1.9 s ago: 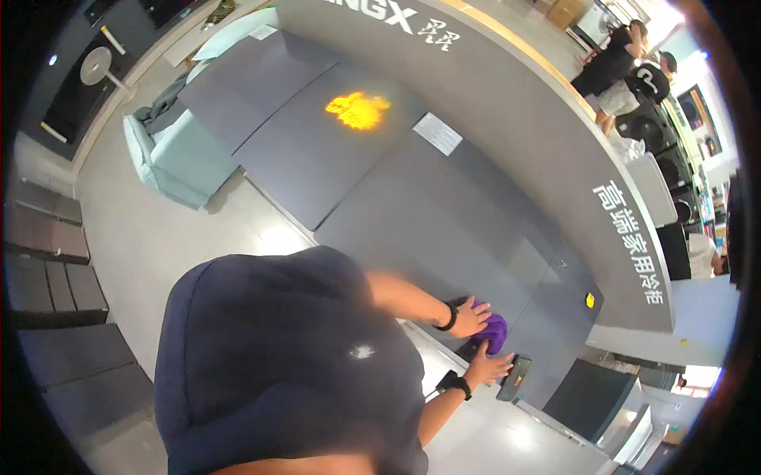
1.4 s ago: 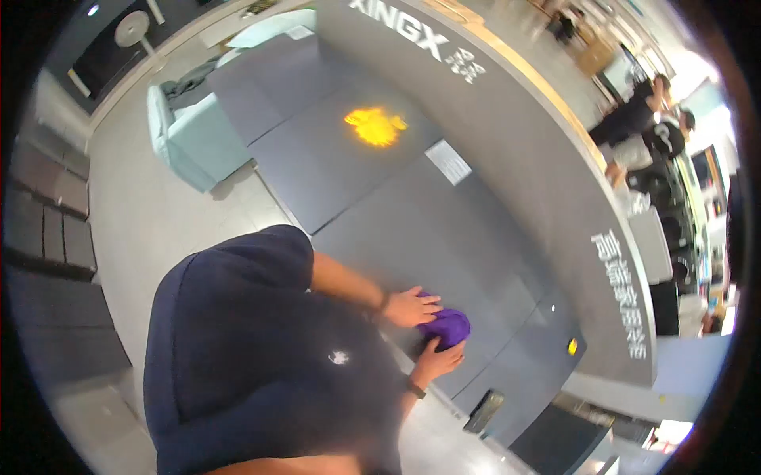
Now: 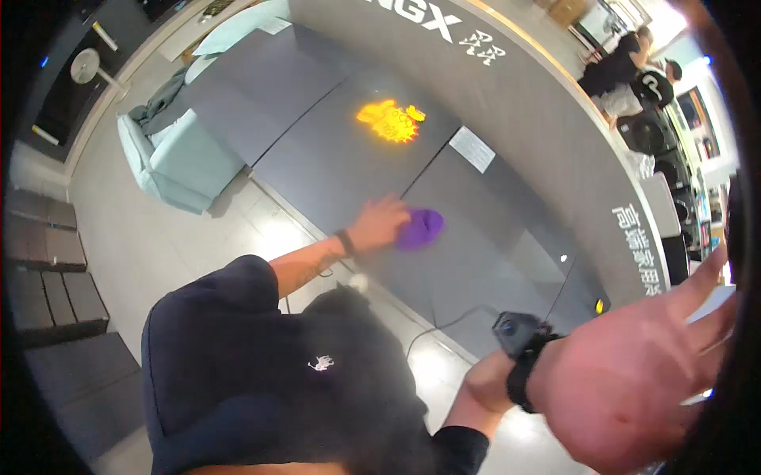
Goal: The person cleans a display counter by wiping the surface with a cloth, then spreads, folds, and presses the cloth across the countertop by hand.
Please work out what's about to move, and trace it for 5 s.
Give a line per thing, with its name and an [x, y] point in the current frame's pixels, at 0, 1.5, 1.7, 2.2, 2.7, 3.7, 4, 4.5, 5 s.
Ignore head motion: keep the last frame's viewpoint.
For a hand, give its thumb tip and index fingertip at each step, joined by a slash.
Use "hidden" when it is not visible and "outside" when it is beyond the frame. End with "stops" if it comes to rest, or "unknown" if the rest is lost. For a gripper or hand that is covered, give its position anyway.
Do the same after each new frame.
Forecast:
purple cleaning cloth: [417, 228] [299, 154] [289, 135] [354, 184] [336, 151] [335, 157] [327, 157] [303, 126] [308, 125]
left hand: [391, 229]/[405, 218] [269, 161]/[285, 147] [270, 147]/[284, 132] [321, 181]/[345, 174] [320, 160]/[339, 147] [313, 154]/[326, 151] [311, 146]/[323, 143] [298, 145]/[308, 143] [293, 96]/[302, 95]
right hand: [589, 442]/[676, 373] [284, 69]/[307, 46] [282, 153]/[295, 137] [351, 204]/[363, 196] [336, 175]/[344, 162] [330, 180]/[345, 177] [322, 173]/[334, 169] [302, 160]/[314, 152] [315, 133]/[329, 126]

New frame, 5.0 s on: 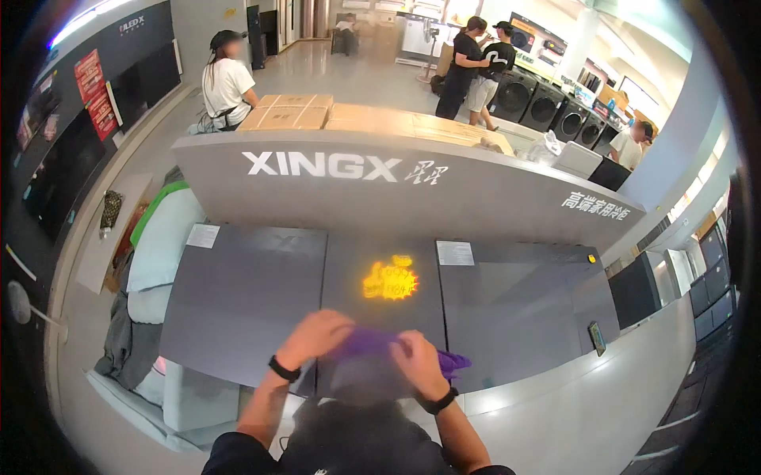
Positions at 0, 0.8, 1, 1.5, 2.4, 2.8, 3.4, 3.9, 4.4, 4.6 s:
purple cleaning cloth: [383, 347] [388, 359] [365, 352] [323, 307] [356, 354] [387, 355] [326, 359] [283, 349] [308, 375] [307, 379]
left hand: [347, 331]/[350, 324] [361, 374]/[356, 358] [353, 364]/[349, 349] [271, 310]/[277, 296] [330, 366]/[321, 347] [352, 371]/[350, 351] [304, 374]/[296, 352] [267, 350]/[246, 322] [283, 391]/[265, 367] [272, 385]/[261, 367]
right hand: [393, 348]/[399, 335] [422, 368]/[423, 355] [380, 355]/[378, 337] [409, 316]/[405, 300] [395, 365]/[403, 344] [432, 370]/[443, 350] [380, 381]/[392, 352] [321, 372]/[327, 346] [355, 403]/[361, 379] [345, 405]/[355, 382]

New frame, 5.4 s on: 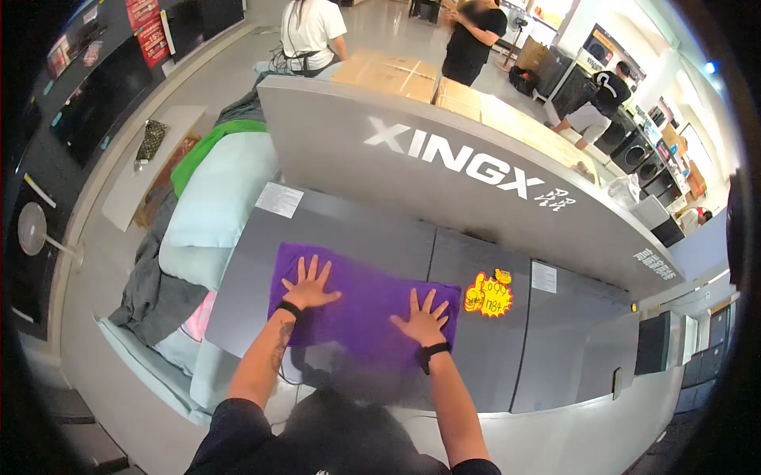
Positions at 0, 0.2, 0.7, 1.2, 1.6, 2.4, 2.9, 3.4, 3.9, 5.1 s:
purple cleaning cloth: [363, 308] [366, 290] [347, 295] [358, 359] [370, 355] [361, 331] [370, 291] [365, 330] [360, 313] [365, 325]
left hand: [341, 297]/[326, 264] [344, 278]/[331, 246] [345, 309]/[346, 279] [364, 384]/[364, 356] [353, 362]/[345, 334] [345, 324]/[340, 292] [348, 287]/[345, 250] [333, 349]/[332, 312] [337, 319]/[336, 280] [334, 325]/[328, 289]
right hand: [390, 320]/[415, 292] [392, 302]/[414, 276] outside [419, 400]/[424, 380] [411, 377]/[425, 358] [396, 365]/[401, 346] [401, 314]/[419, 291] [399, 363]/[413, 340] [396, 323]/[420, 298] [394, 353]/[409, 329]

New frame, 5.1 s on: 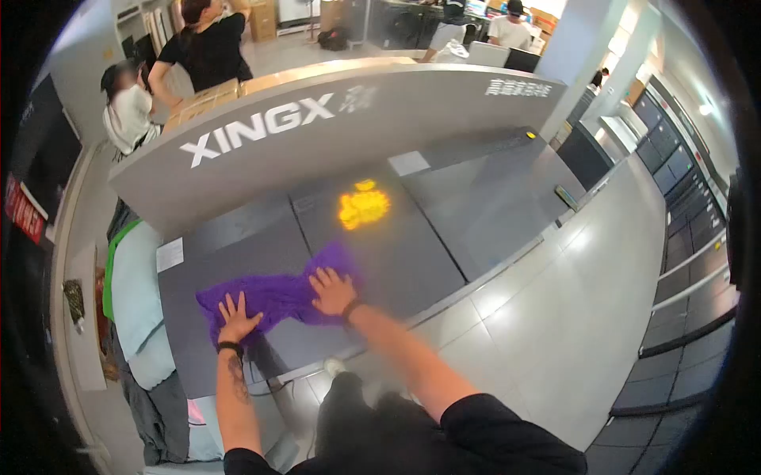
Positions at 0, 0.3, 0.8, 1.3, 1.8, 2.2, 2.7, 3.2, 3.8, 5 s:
purple cleaning cloth: [281, 298] [320, 328] [347, 326] [388, 298] [456, 264] [458, 259] [461, 262] [455, 259] [439, 246] [446, 254]
left hand: [262, 317]/[240, 293] [298, 349]/[274, 326] [323, 348]/[294, 325] [361, 318]/[336, 301] [445, 276]/[420, 267] [455, 262]/[430, 253] [469, 272]/[444, 264] [463, 273]/[444, 258] unknown
right hand: [315, 302]/[313, 276] [360, 329]/[357, 305] [382, 324]/[379, 299] [427, 291]/[424, 269] [487, 260]/[483, 241] [477, 247]/[471, 227] [483, 259]/[474, 239] [478, 265]/[469, 244] [449, 235]/[435, 216] [454, 251]/[444, 228]

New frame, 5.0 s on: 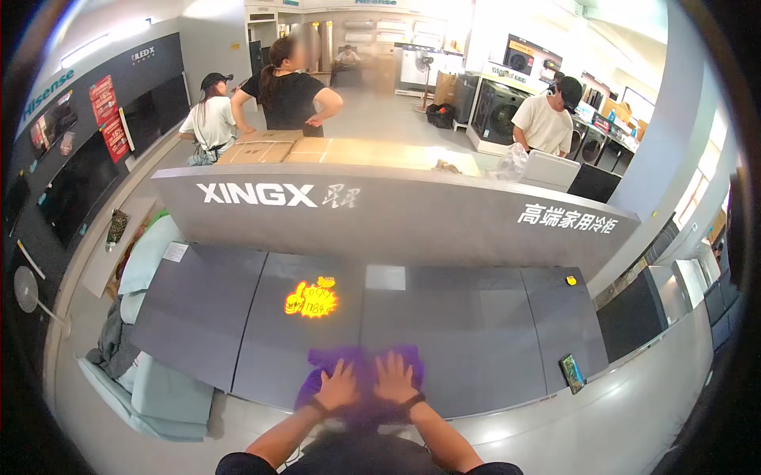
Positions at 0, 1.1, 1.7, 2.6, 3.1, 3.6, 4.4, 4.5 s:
left hand: [357, 394]/[353, 377] [350, 426]/[349, 413] [357, 422]/[350, 403] [356, 407]/[353, 375] [360, 423]/[351, 398] [365, 398]/[357, 368] [363, 395]/[355, 377] [362, 394]/[356, 376]
right hand: [374, 384]/[379, 358] [384, 401]/[395, 375] [384, 403]/[391, 377] [381, 374]/[390, 349] [386, 405]/[395, 380] [384, 368]/[393, 344] [386, 387]/[396, 361] [385, 385]/[396, 360]

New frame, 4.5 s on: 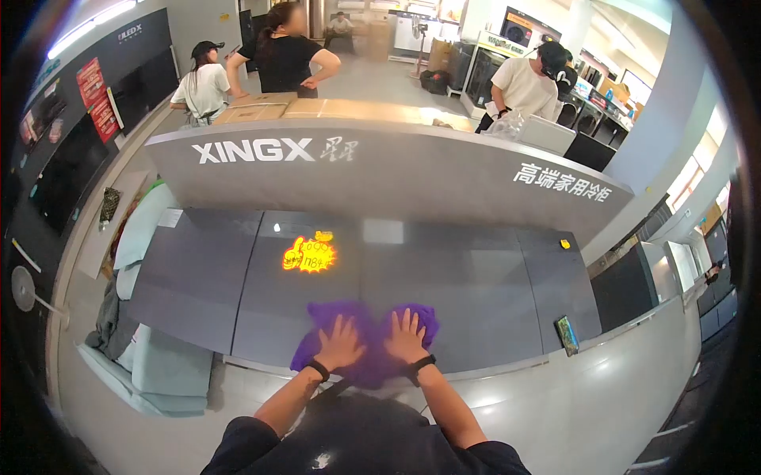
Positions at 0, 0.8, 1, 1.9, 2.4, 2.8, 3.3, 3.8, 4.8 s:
purple cleaning cloth: [366, 342] [366, 343] [366, 346] [370, 354] [364, 348] [342, 350] [312, 341] [334, 350] [356, 341]
left hand: [363, 349]/[356, 331] [366, 361]/[355, 333] [361, 376]/[351, 348] [360, 392]/[358, 366] [362, 361]/[357, 348] [315, 368]/[317, 352] [284, 349]/[283, 333] [332, 361]/[318, 340] [353, 351]/[347, 334]
right hand: [385, 340]/[395, 314] [392, 344]/[400, 317] [394, 364]/[402, 339] [400, 383]/[409, 357] [378, 348]/[390, 322] [367, 376]/[377, 349] [335, 356]/[348, 333] [370, 361]/[368, 343] [369, 354]/[372, 326]

